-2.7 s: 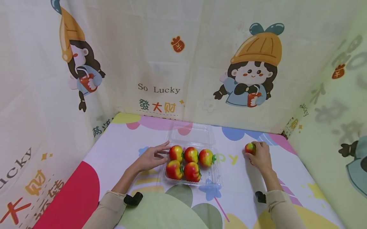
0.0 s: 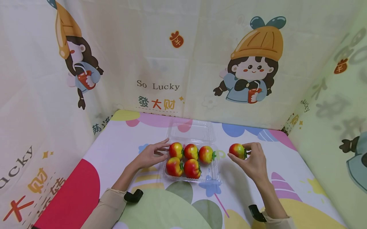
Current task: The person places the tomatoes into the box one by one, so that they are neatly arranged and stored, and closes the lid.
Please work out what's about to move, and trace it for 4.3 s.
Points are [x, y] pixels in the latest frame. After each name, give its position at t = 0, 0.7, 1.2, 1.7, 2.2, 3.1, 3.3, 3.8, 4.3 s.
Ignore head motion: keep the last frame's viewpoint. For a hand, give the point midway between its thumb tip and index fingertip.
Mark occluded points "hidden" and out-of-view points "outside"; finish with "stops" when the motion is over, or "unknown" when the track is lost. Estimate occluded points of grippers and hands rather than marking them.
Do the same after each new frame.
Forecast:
red and yellow tomato: [237, 151] [230, 153] [224, 156] [218, 158] [213, 162] [208, 168] stops
right hand: [238, 153] [231, 155] [224, 158] [218, 161] [213, 164] [207, 171] [208, 171] [210, 162] [213, 149]

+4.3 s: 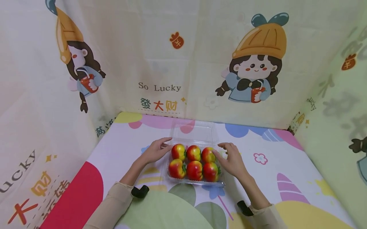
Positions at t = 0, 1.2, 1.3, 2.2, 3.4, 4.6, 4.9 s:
clear plastic clamshell box lid: [194, 132] [194, 131] [194, 130] [196, 118] [197, 113] [197, 120] [197, 123]
left hand: [172, 143] [170, 134] [170, 133] [171, 124] [168, 123] stops
right hand: [216, 151] [216, 139] [216, 138] [218, 131] [220, 131] [227, 132] [226, 133]

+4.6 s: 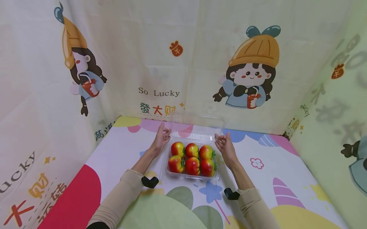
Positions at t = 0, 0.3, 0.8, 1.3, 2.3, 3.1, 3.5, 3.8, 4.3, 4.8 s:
clear plastic clamshell box lid: [195, 125] [195, 127] [196, 131] [195, 141] [193, 152] [192, 155] stops
left hand: [164, 129] [166, 128] [167, 130] [166, 137] [164, 150] [163, 162] [163, 166] [163, 166] [164, 172] [165, 174]
right hand: [223, 136] [223, 137] [222, 139] [224, 144] [224, 158] [222, 168] [221, 171] [221, 172] [219, 179] [218, 181]

